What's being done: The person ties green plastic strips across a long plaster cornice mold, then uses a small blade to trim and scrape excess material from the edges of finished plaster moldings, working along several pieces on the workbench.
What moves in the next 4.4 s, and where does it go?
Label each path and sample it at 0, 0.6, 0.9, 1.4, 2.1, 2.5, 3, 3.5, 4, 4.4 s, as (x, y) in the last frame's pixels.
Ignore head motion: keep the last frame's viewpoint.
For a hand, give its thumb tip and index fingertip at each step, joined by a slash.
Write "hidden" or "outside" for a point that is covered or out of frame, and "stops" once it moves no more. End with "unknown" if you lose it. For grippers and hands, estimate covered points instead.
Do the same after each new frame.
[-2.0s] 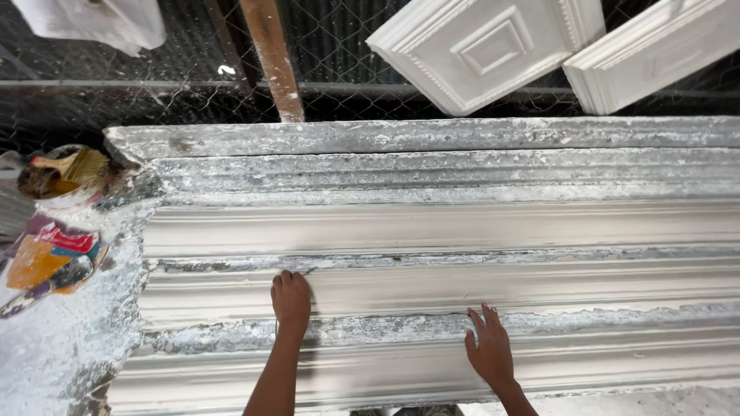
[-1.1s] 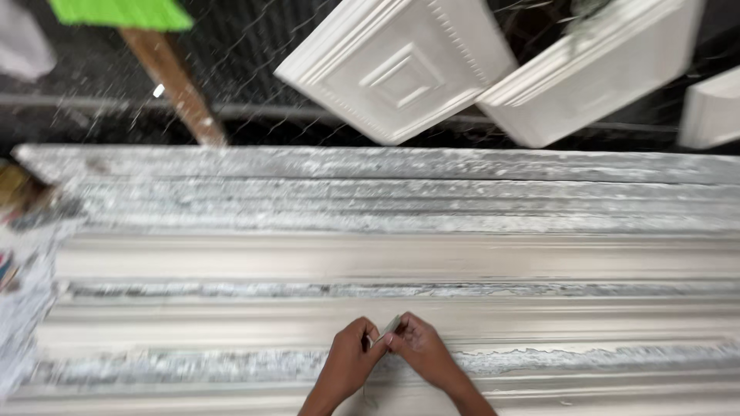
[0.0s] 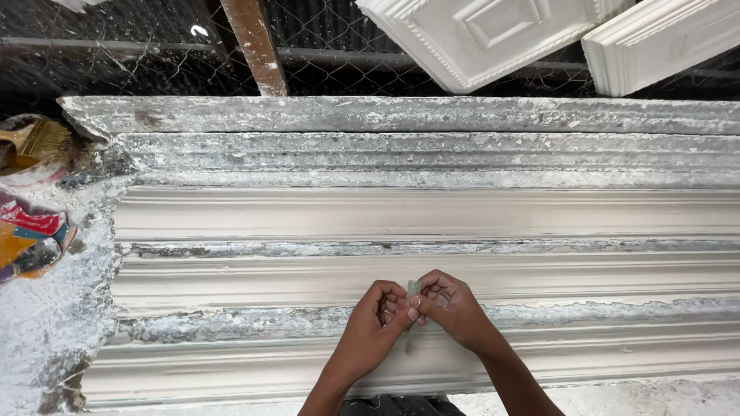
green plastic strip: (413, 310) (406, 390) (406, 401) (445, 408) (401, 392) (386, 411) (403, 403) outside outside (389, 401)
thin green plastic strip: hidden hidden hidden (355, 369) (326, 367) (332, 377) stops
left hand: (412, 312)/(406, 303) (397, 368)/(400, 363) (398, 383)/(399, 376) (359, 346)/(360, 343) (366, 355)/(369, 336) (389, 405)/(392, 392) outside/(397, 413) outside/(395, 414) outside outside
right hand: (414, 298)/(416, 296) (408, 362)/(409, 364) (406, 378)/(407, 376) (454, 404)/(445, 410) (429, 368)/(421, 359) (407, 379)/(400, 367) (404, 392)/(406, 390) (400, 405)/(398, 386) (412, 383)/(416, 360) (407, 403)/(413, 394)

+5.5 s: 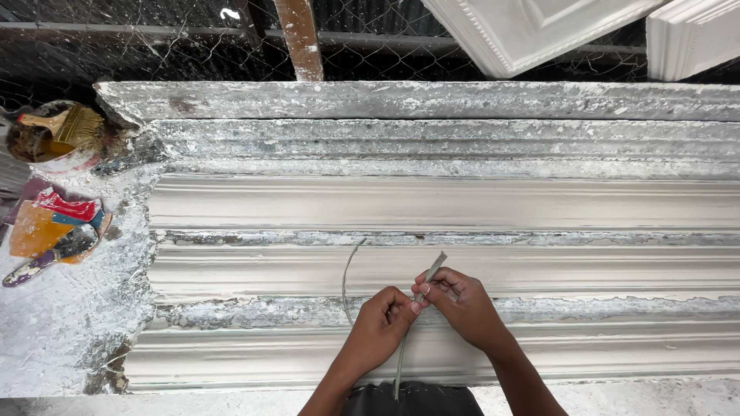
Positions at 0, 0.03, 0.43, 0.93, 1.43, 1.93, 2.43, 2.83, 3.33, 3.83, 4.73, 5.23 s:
green plastic strip: (410, 312) (411, 313) (418, 296) (410, 308) (409, 320) (420, 295) (413, 295) (411, 310) (415, 323) (419, 326) (629, 286) (426, 343)
thin green plastic strip: hidden hidden hidden hidden hidden hidden hidden hidden hidden hidden (319, 271) (337, 305)
left hand: (417, 306)/(412, 312) (418, 305)/(413, 311) (419, 299)/(418, 299) (420, 302)/(414, 298) (411, 293)/(413, 293) (415, 299)/(415, 294) (413, 293)/(409, 289) (414, 292)/(413, 290) (415, 294)/(416, 294) (415, 294)/(407, 290) (314, 265)/(315, 267) (332, 246)/(323, 231)
right hand: (426, 288)/(417, 283) (425, 288)/(418, 284) (422, 290)/(427, 298) (424, 292)/(414, 290) (416, 302)/(416, 310) (421, 296)/(422, 282) (424, 289)/(423, 283) (427, 293)/(427, 287) (425, 293)/(421, 288) (417, 292)/(419, 293) (661, 274)/(649, 283) (433, 281)/(426, 277)

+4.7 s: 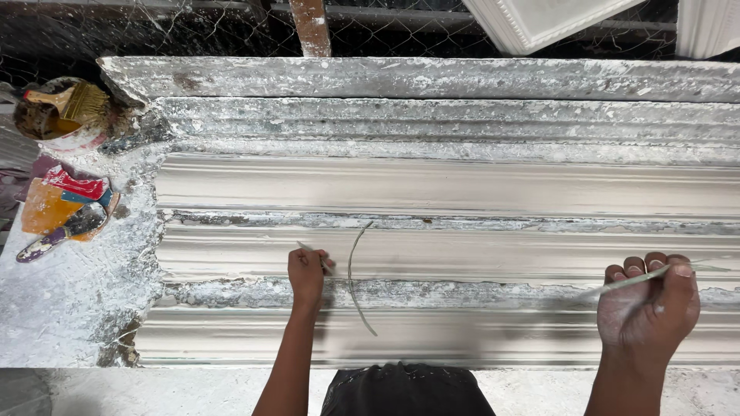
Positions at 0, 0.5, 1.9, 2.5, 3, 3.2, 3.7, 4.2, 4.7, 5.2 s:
green plastic strip: (636, 278) (423, 330) (428, 335) (443, 267) (533, 300) (485, 308) (425, 308) (438, 313) (456, 284) (445, 280)
thin green plastic strip: (318, 257) (335, 290) (331, 285) stops
thin green plastic strip: hidden hidden hidden (379, 271) (305, 301) (319, 289) (339, 273) stops
left hand: (314, 250)/(315, 252) (331, 232)/(324, 217) (406, 276)/(399, 275) (380, 266)/(385, 270) (316, 235)/(320, 236) (313, 230)/(313, 230) (397, 299)/(395, 273) (449, 335)/(454, 325) (452, 295)/(460, 307) (445, 291)/(449, 293)
right hand: (670, 267)/(657, 276) (432, 268)/(425, 265) (409, 279)/(411, 276) (461, 253)/(454, 253) (568, 254)/(569, 267) (510, 252)/(499, 255) (434, 244)/(427, 249) (442, 252)/(434, 262) (467, 268)/(442, 269) (448, 263)/(435, 272)

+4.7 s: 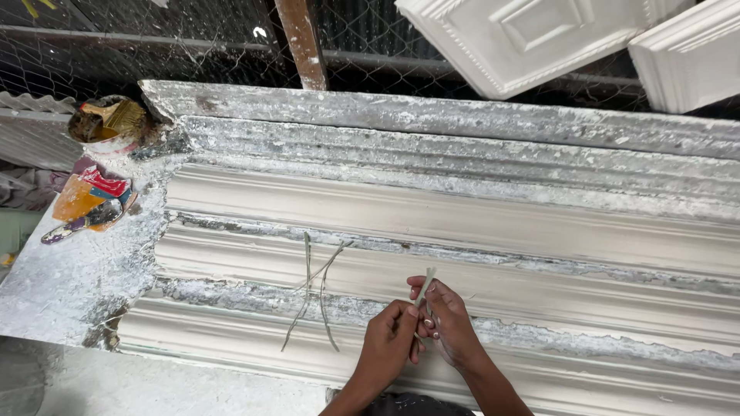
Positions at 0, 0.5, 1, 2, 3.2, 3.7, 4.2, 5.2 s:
green plastic strip: (420, 300) (411, 297) (403, 322) (412, 295) (399, 330) (402, 319) (384, 316) (261, 357)
left hand: (413, 309)/(421, 324) (406, 304)/(413, 309) (376, 323)/(387, 311) (403, 333)/(401, 327) (390, 317)/(399, 323) (393, 325)/(398, 318) (378, 323)/(384, 322) (257, 366)/(263, 359)
right hand: (431, 285)/(411, 286) (417, 280)/(405, 290) (410, 329)/(405, 331) (409, 310)/(403, 304) (401, 327)/(402, 317) (403, 323)/(410, 318) (389, 315)/(389, 309) (271, 348)/(270, 347)

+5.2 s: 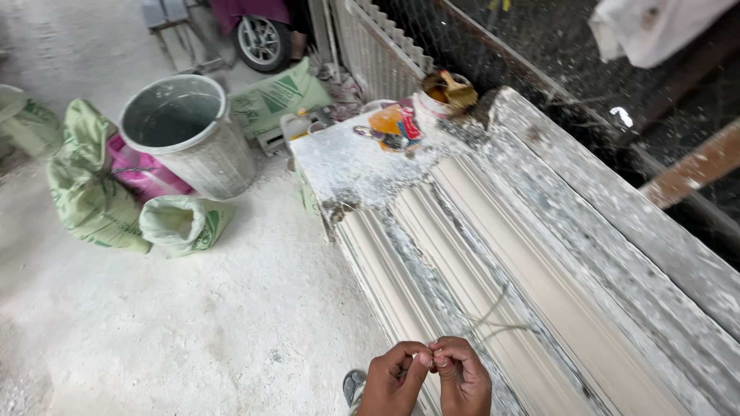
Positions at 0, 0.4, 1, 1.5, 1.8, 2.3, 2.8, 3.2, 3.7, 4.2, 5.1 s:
green plastic strip: (429, 355) (364, 304) (319, 292) (307, 284) (298, 274) (294, 294) (329, 298) (325, 296) (415, 345) outside outside
thin green plastic strip: (484, 320) (484, 320) (484, 320) (484, 320) (484, 320) (484, 320) (484, 320) (484, 320) (484, 320) (484, 320) (489, 352)
left hand: (425, 358)/(428, 357) (379, 324)/(374, 310) (348, 316)/(351, 324) (332, 307)/(343, 299) (317, 307)/(326, 304) (318, 289)/(326, 284) (363, 337)/(359, 339) (348, 292)/(339, 274) (414, 361)/(417, 368) (482, 415)/(485, 407) (466, 377)/(466, 370)
right hand: (439, 357)/(438, 355) (397, 309)/(395, 307) (373, 301)/(372, 310) (368, 294)/(360, 301) (381, 282)/(374, 282) (357, 321)/(366, 322) (386, 292)/(390, 297) (368, 335)/(378, 338) (459, 358)/(462, 361) outside outside

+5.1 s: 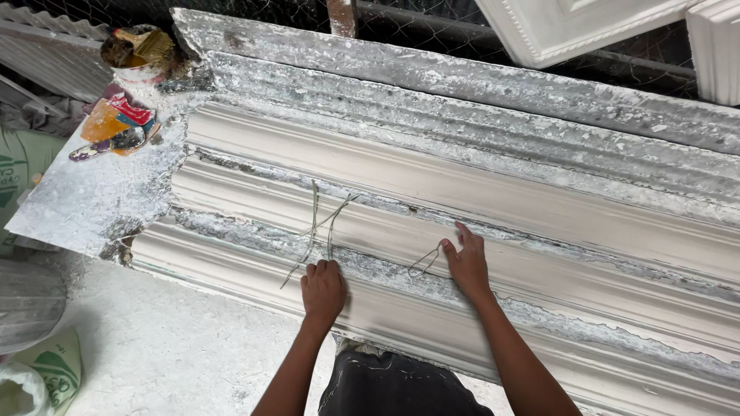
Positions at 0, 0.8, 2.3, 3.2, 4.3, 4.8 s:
thin green plastic strip: (331, 243) (422, 275) (428, 263) (436, 259) (427, 269) (434, 263)
left hand: (339, 273)/(336, 268) (403, 278)/(415, 287) (401, 261)/(405, 260) (418, 299)/(427, 292) (426, 260)/(430, 268) (426, 269)/(434, 263)
right hand: (445, 242)/(456, 227) (441, 252)/(429, 263) (450, 269)/(440, 252) (430, 281)/(420, 288) (432, 273)/(434, 262) (438, 269)/(443, 266)

